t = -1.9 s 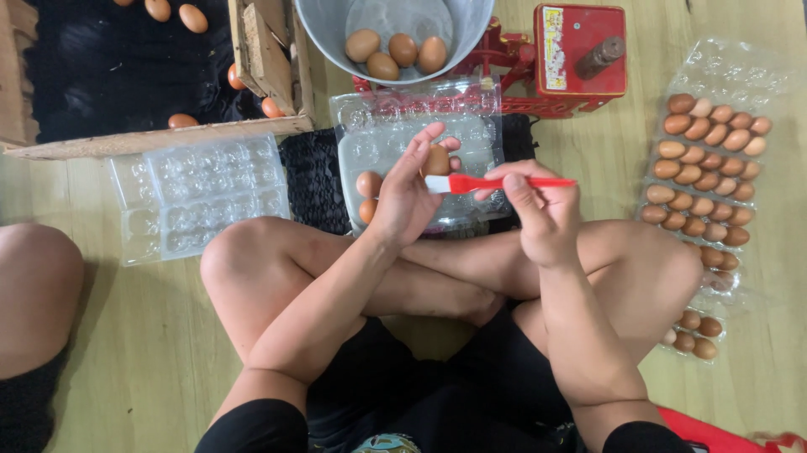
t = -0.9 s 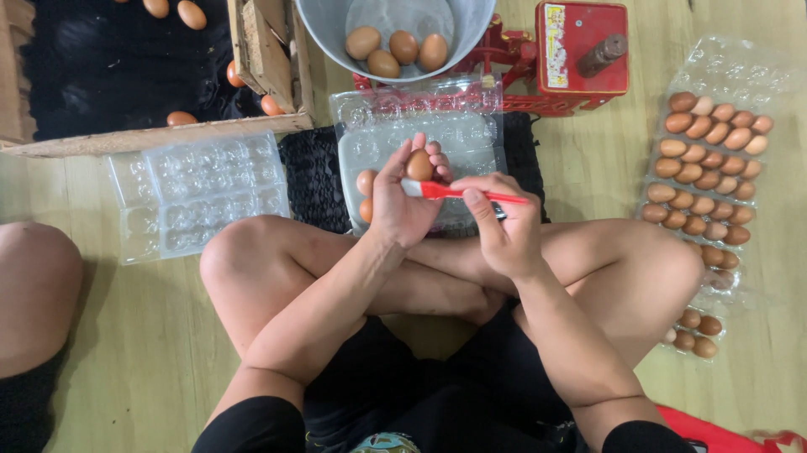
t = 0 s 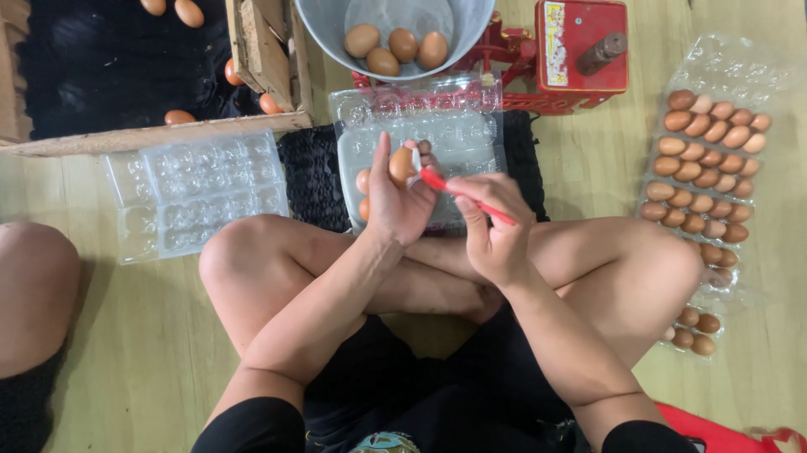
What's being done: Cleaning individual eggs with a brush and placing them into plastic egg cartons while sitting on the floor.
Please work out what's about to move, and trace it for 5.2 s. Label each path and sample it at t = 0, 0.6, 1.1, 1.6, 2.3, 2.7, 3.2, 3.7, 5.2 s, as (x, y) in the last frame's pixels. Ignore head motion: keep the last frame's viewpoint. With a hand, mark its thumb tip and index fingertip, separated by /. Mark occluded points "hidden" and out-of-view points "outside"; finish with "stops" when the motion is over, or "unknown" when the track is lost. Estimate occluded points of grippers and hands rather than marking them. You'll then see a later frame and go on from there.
red brush with white bristles: (464, 195) (467, 194) (465, 198) (447, 218) (486, 196) (492, 192) (471, 202) (474, 211) (489, 204)
brown egg: (402, 165) (406, 164) (404, 172) (403, 170) (412, 172) (424, 170) (426, 161) (418, 165) (425, 162)
left hand: (385, 134)/(409, 149) (388, 130)/(417, 143) (386, 140)/(412, 157) (374, 134)/(409, 156) (400, 140)/(420, 149) (391, 140)/(435, 138) (386, 137)/(434, 144) (400, 136)/(423, 150) (407, 139)/(433, 146)
right hand: (462, 193)/(447, 186) (467, 195)/(455, 187) (463, 200)/(452, 189) (445, 225)/(431, 214) (493, 201)/(476, 189) (497, 197)/(478, 185) (484, 210)/(462, 195) (481, 211)/(461, 201) (495, 202)/(477, 198)

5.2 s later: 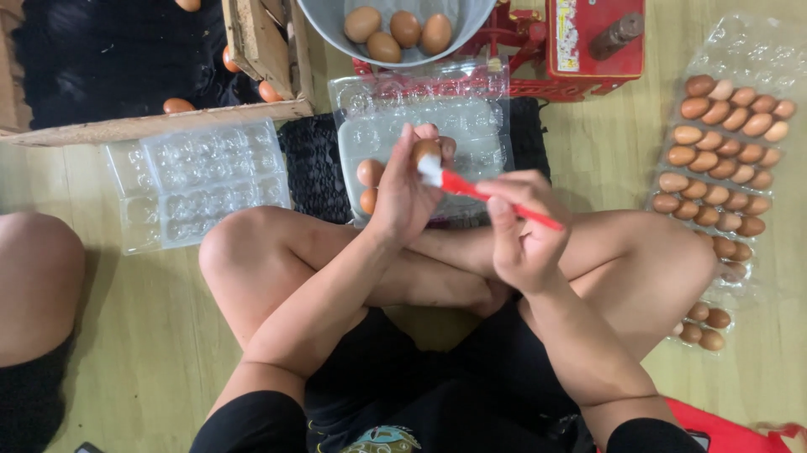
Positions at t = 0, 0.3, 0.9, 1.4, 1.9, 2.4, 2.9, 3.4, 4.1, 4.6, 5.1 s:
red brush with white bristles: (492, 199) (485, 199) (492, 189) (461, 216) (494, 182) (485, 200) (515, 181) (505, 180) (529, 167) (526, 169) (542, 173)
brown egg: (426, 154) (425, 157) (432, 155) (433, 147) (441, 140) (449, 138) (448, 146) (444, 156) (428, 184) (434, 190) (437, 193)
left hand: (408, 129)/(435, 136) (402, 127)/(439, 141) (408, 131)/(437, 138) (403, 130)/(432, 126) (426, 141)/(436, 120) (439, 142)/(443, 115) (462, 158)/(446, 117) (452, 170)/(454, 131) (431, 201)/(437, 174) (434, 206)/(431, 189) (401, 118)/(398, 116)
right hand: (498, 197)/(480, 192) (488, 199)/(477, 186) (492, 188)/(486, 177) (453, 213)/(440, 203) (493, 186)/(487, 170) (478, 201)/(465, 189) (520, 180)/(505, 168) (513, 178)/(496, 167) (541, 163)/(520, 158) (538, 165)/(519, 159) (556, 170)/(533, 163)

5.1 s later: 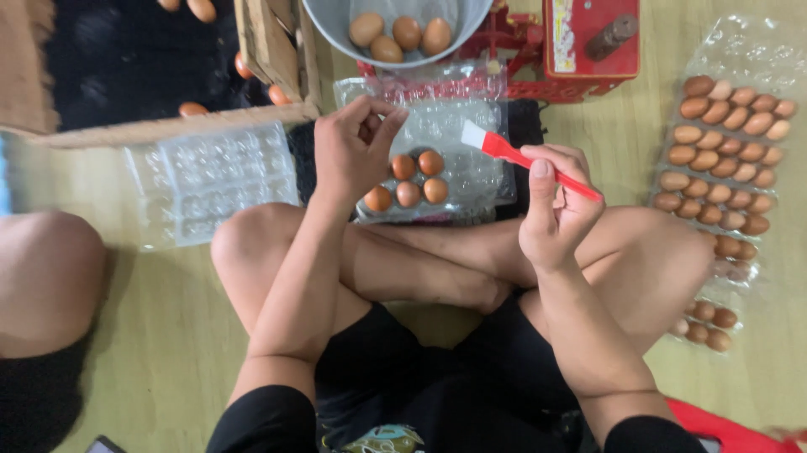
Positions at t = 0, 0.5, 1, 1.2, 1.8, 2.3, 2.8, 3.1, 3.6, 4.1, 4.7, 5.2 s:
red brush with white bristles: (531, 164) (691, 180) (735, 192) (695, 187) (501, 160) (487, 179) (503, 159) (498, 166) (495, 175) (498, 173) (493, 178) (512, 167)
light brown egg: (366, 29) (366, 29) outside outside (441, 149) (441, 147) (436, 154) (437, 153) (442, 157) (445, 143) (448, 147) (444, 152)
left hand: (400, 116)/(397, 114) (392, 34)/(399, 17) (374, 15)/(367, 7) outside (409, 125)/(448, 133) (408, 124)/(451, 130) (410, 127)/(441, 130) (416, 134)/(453, 136) (419, 138)/(454, 136) (418, 143)/(441, 123) (420, 140)/(455, 124) (426, 136)/(456, 128)
right hand: (544, 159)/(523, 155) (725, 186)/(686, 165) (775, 201)/(728, 175) (731, 193)/(686, 172) (511, 157)/(492, 150) (488, 174)/(473, 173) (510, 155)/(496, 152) (506, 159)/(491, 156) (497, 173)/(480, 171) (505, 165)/(487, 165) (497, 168)/(480, 171) (517, 162)/(499, 157)

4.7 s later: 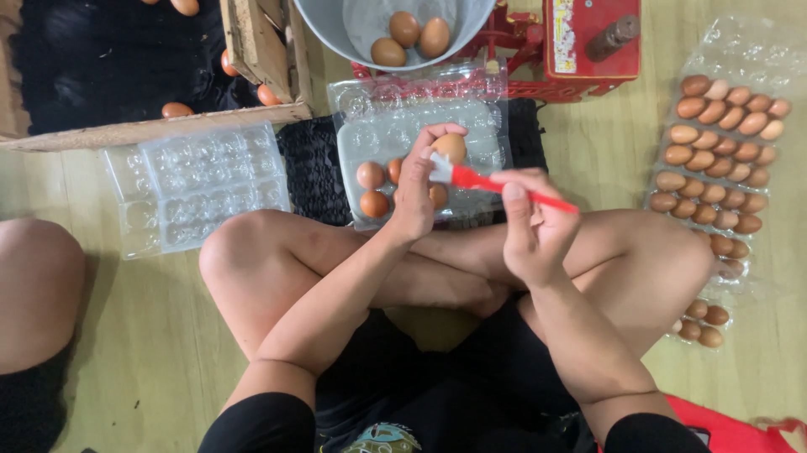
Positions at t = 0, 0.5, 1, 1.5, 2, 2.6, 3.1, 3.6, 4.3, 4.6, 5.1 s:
red brush with white bristles: (504, 187) (525, 177) (499, 190) (525, 180) (495, 195) (496, 200) (523, 175) (514, 185) (527, 177) (531, 168) (519, 176)
light brown egg: (449, 148) (446, 154) (444, 155) (446, 151) (442, 153) (447, 158) (451, 143) (443, 148) (450, 149) (450, 146) (468, 144)
left hand: (426, 147)/(461, 128) (432, 141)/(461, 132) (419, 147)/(451, 139) (430, 144)/(455, 126) (419, 142)/(453, 130) (423, 142)/(465, 143) (439, 141)/(459, 120) (431, 137)/(463, 128) (437, 138)/(456, 128) (433, 143)/(460, 118) (471, 169)/(469, 108)
right hand: (509, 178)/(490, 180) (530, 172)/(510, 166) (510, 183)/(488, 182) (531, 173)/(509, 167) (501, 189)/(482, 187) (499, 192)/(481, 193) (535, 172)/(514, 166) (520, 179)/(501, 178) (532, 172)/(514, 168) (542, 162)/(523, 156) (524, 167)/(504, 167)

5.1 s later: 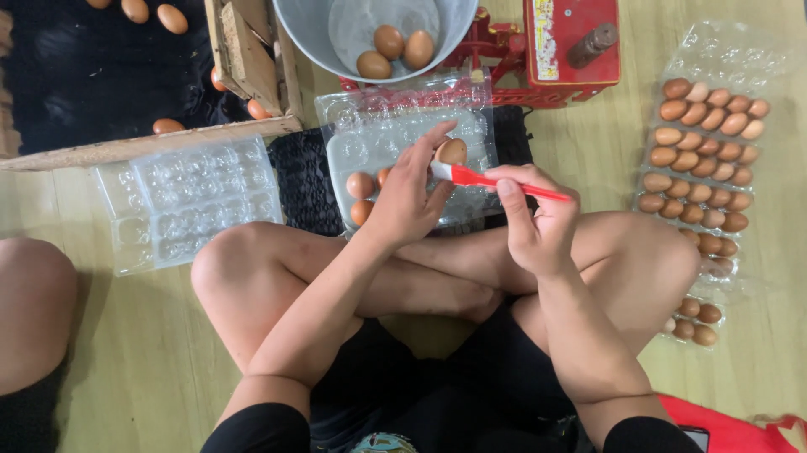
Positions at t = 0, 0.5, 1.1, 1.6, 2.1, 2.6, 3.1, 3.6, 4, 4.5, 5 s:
red brush with white bristles: (501, 184) (506, 173) (501, 179) (514, 173) (516, 168) (511, 177) (516, 171) (507, 180) (511, 173) (496, 185) (518, 174)
light brown egg: (451, 154) (444, 164) (437, 160) (439, 155) (439, 160) (441, 169) (437, 156) (436, 148) (435, 154) (434, 145) (441, 151)
left hand: (456, 178)/(451, 119) (448, 185)/(453, 144) (440, 173)/(444, 142) (444, 174)/(443, 144) (454, 176)/(444, 144) (457, 177)/(449, 150) (454, 174)/(442, 135) (431, 149)/(435, 132) (421, 144)/(437, 133) (419, 138)/(431, 122) (436, 154)/(429, 127)
right hand: (505, 175)/(487, 175) (511, 170)/(496, 163) (503, 177)/(489, 170) (516, 166)/(498, 164) (522, 160)/(504, 158) (512, 168)/(493, 166) (525, 164)/(503, 160) (516, 173)/(494, 170) (519, 168)/(500, 161) (503, 179)/(485, 175) (523, 170)/(503, 162)

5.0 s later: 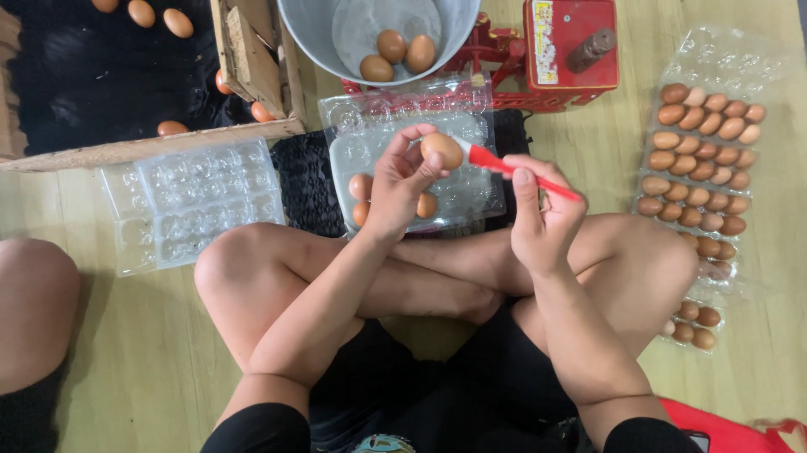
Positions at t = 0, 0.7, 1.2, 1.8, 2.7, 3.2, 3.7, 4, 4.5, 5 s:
red brush with white bristles: (517, 172) (510, 177) (516, 171) (519, 172) (503, 182) (516, 171) (491, 192) (500, 184) (510, 176) (510, 189)
left hand: (437, 153)/(430, 127) (465, 177)/(449, 136) (454, 171)/(440, 132) (443, 160)/(450, 128) (439, 154)/(449, 124) (432, 151)/(441, 123) (420, 145)/(431, 125) (417, 142)/(434, 120) (418, 144)/(445, 129) (420, 144)/(442, 131)
right hand: (522, 168)/(503, 160) (515, 172)/(495, 168) (522, 165)/(504, 160) (527, 166)/(505, 162) (505, 178)/(488, 173) (525, 168)/(507, 160) (498, 188)/(480, 185) (509, 180)/(490, 178) (521, 172)/(503, 167) (511, 181)/(495, 177)

